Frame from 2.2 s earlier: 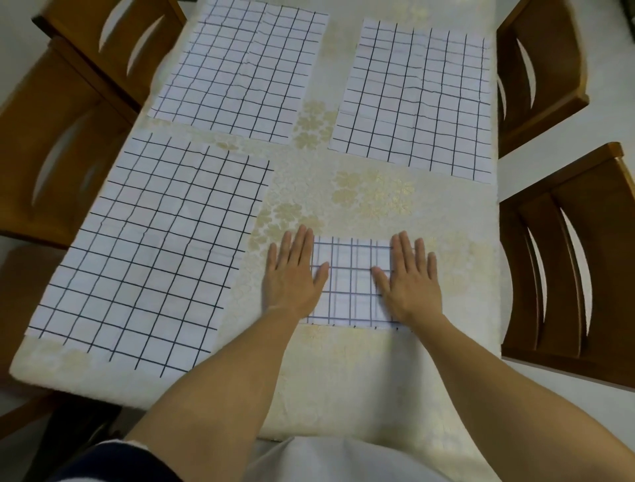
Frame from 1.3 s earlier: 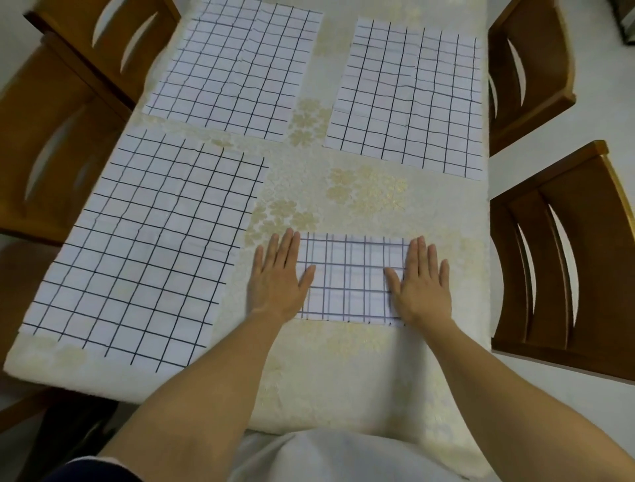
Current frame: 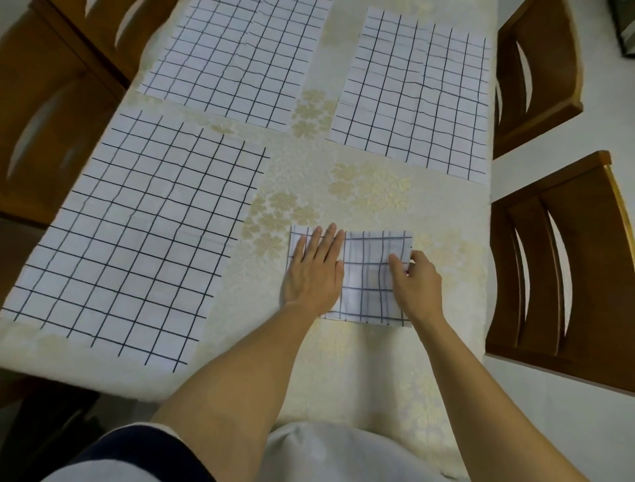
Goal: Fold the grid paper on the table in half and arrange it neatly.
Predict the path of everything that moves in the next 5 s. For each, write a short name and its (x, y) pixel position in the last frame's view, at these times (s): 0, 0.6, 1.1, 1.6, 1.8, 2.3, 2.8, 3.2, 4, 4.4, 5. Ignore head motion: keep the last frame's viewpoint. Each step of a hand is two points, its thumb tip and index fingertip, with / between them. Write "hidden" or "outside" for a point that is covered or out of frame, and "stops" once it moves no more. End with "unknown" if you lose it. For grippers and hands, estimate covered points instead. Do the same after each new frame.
white grid paper: (350, 275) (344, 272) (311, 272) (308, 270) (309, 274) (310, 274) (313, 273) (312, 275) (347, 278) stops
left hand: (339, 260)/(334, 228) (340, 259)/(335, 228) (303, 218)/(316, 225) (301, 237)/(289, 230) (294, 250)/(276, 224) (327, 241)/(334, 233) (325, 259)/(335, 234) (335, 246)/(346, 216) (322, 238)/(318, 242) (321, 234)/(322, 209) (334, 267)/(338, 233)
right hand: (393, 256)/(395, 263) (372, 237)/(371, 269) (315, 238)/(315, 243) (327, 283)/(333, 262) (318, 290)/(333, 263) (318, 288)/(335, 260) (324, 318)/(341, 282) (336, 281)/(359, 271) (373, 249)/(374, 250) (372, 244)/(380, 220) (343, 270)/(351, 244)

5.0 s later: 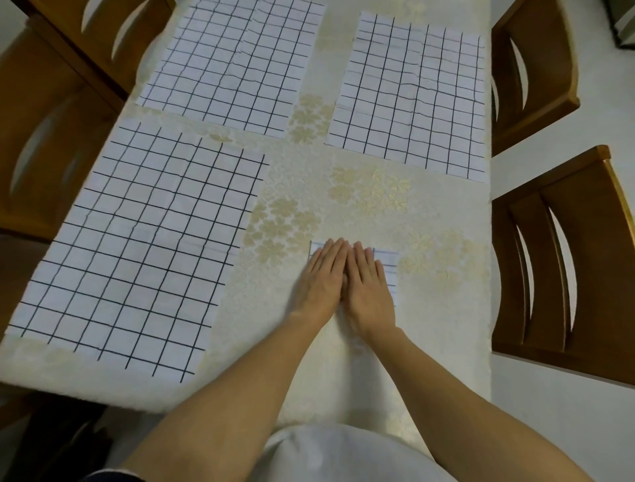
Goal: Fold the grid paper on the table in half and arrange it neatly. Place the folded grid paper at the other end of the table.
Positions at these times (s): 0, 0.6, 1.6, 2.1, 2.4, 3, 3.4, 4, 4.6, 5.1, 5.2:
white grid paper: (351, 277) (349, 276) (341, 275) (347, 278) (349, 278) (351, 281) (369, 290) outside outside outside outside
left hand: (337, 271)/(339, 237) (319, 256)/(302, 224) (312, 249)/(302, 218) (315, 257)/(312, 226) (321, 249)/(314, 232) (336, 250)/(333, 249) (332, 251)/(333, 254) (334, 430)/(345, 411) outside outside outside
right hand: (345, 274)/(352, 247) (374, 264)/(394, 239) (369, 253)/(386, 226) (378, 264)/(394, 239) (381, 261)/(392, 254) (379, 260)/(393, 269) (419, 261)/(425, 284) outside outside outside outside

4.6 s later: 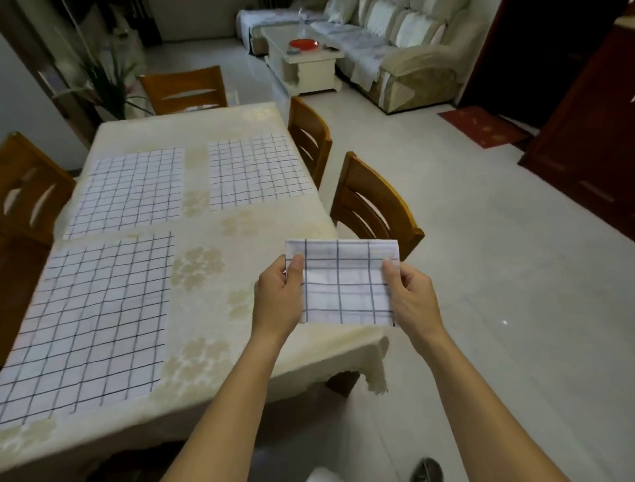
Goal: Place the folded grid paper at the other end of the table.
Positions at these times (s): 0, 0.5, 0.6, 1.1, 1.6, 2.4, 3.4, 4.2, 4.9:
white grid paper: (343, 281) (515, 248) (529, 240) (535, 170) (500, 132) (429, 89) (343, 50) (284, 29) (235, 41)
left hand: (297, 256)/(310, 269) (495, 224)/(499, 235) (509, 217)/(507, 231) (513, 148)/(511, 166) (484, 110)/(478, 130) (417, 77)/(420, 88) (332, 41)/(336, 47) (271, 23)/(275, 24) (233, 38)/(240, 47)
right hand: (384, 258)/(373, 270) (568, 233)/(580, 256) (580, 226)/(593, 249) (582, 151)/(574, 177) (536, 115)/(530, 135) (444, 76)/(450, 89) (353, 40)/(358, 50) (288, 18)/(294, 28) (227, 34)/(226, 42)

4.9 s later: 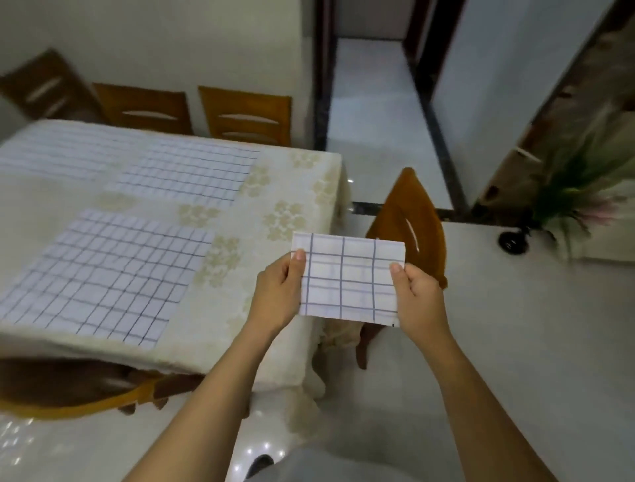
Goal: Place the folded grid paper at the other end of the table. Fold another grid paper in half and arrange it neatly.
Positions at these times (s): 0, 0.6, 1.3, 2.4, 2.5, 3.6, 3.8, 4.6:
white grid paper: (347, 278) (269, 274) (263, 303) (269, 314) (268, 314) (268, 319) stops
left hand: (300, 252)/(307, 281) (213, 261)/(230, 288) (223, 303)/(223, 313) (223, 319)/(217, 315) (227, 314)/(225, 307) (150, 346)/(145, 344) (82, 412)/(78, 414) outside
right hand: (395, 266)/(382, 268) (300, 255)/(298, 267) (286, 296)/(287, 303) (295, 309)/(305, 311) (289, 299)/(298, 299) (195, 277)/(191, 280) (173, 294)/(166, 297) outside

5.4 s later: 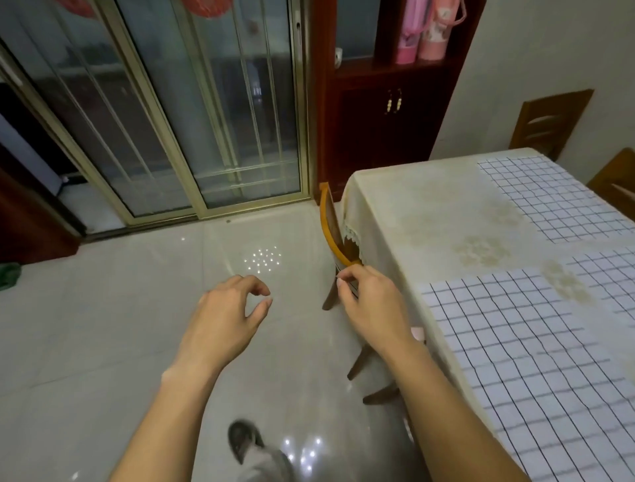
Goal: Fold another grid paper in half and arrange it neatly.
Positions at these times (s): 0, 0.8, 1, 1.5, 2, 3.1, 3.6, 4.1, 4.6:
left hand: (267, 298)/(266, 295) (253, 148)/(254, 147) (262, 127)/(263, 126) (295, 97)/(296, 98) (323, 71)/(324, 72) (452, 58)/(454, 60) (500, 76)/(500, 78) (548, 107)/(555, 109) (526, 163)/(549, 172)
right hand: (342, 279)/(339, 276) (299, 138)/(301, 139) (300, 122)/(302, 123) (328, 93)/(329, 96) (344, 78)/(345, 81) (464, 63)/(465, 67) (507, 84)/(508, 89) (554, 118)/(555, 124) (520, 161)/(525, 174)

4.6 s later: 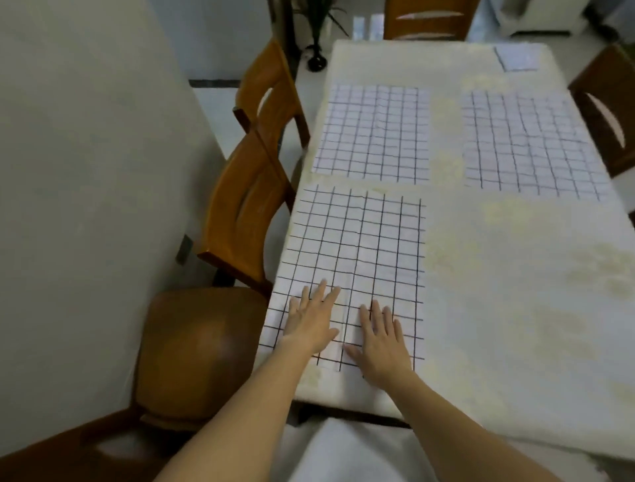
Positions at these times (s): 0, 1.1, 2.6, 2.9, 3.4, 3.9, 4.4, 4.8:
white grid paper: (352, 270) (401, 273) (447, 297) (453, 292) (446, 288) (435, 284) stops
left hand: (338, 326)/(336, 282) (431, 330)/(403, 297) (449, 326)/(406, 309) (457, 322)/(427, 301) (448, 306)/(429, 277) (431, 251)/(421, 228) (425, 241)/(411, 217) (419, 240)/(406, 214)
right hand: (343, 339)/(366, 302) (448, 334)/(454, 291) (459, 343)/(470, 291) (489, 336)/(479, 280) (483, 315)/(490, 281) (439, 254)/(443, 232) (440, 242)/(451, 220) (449, 253)/(462, 228)

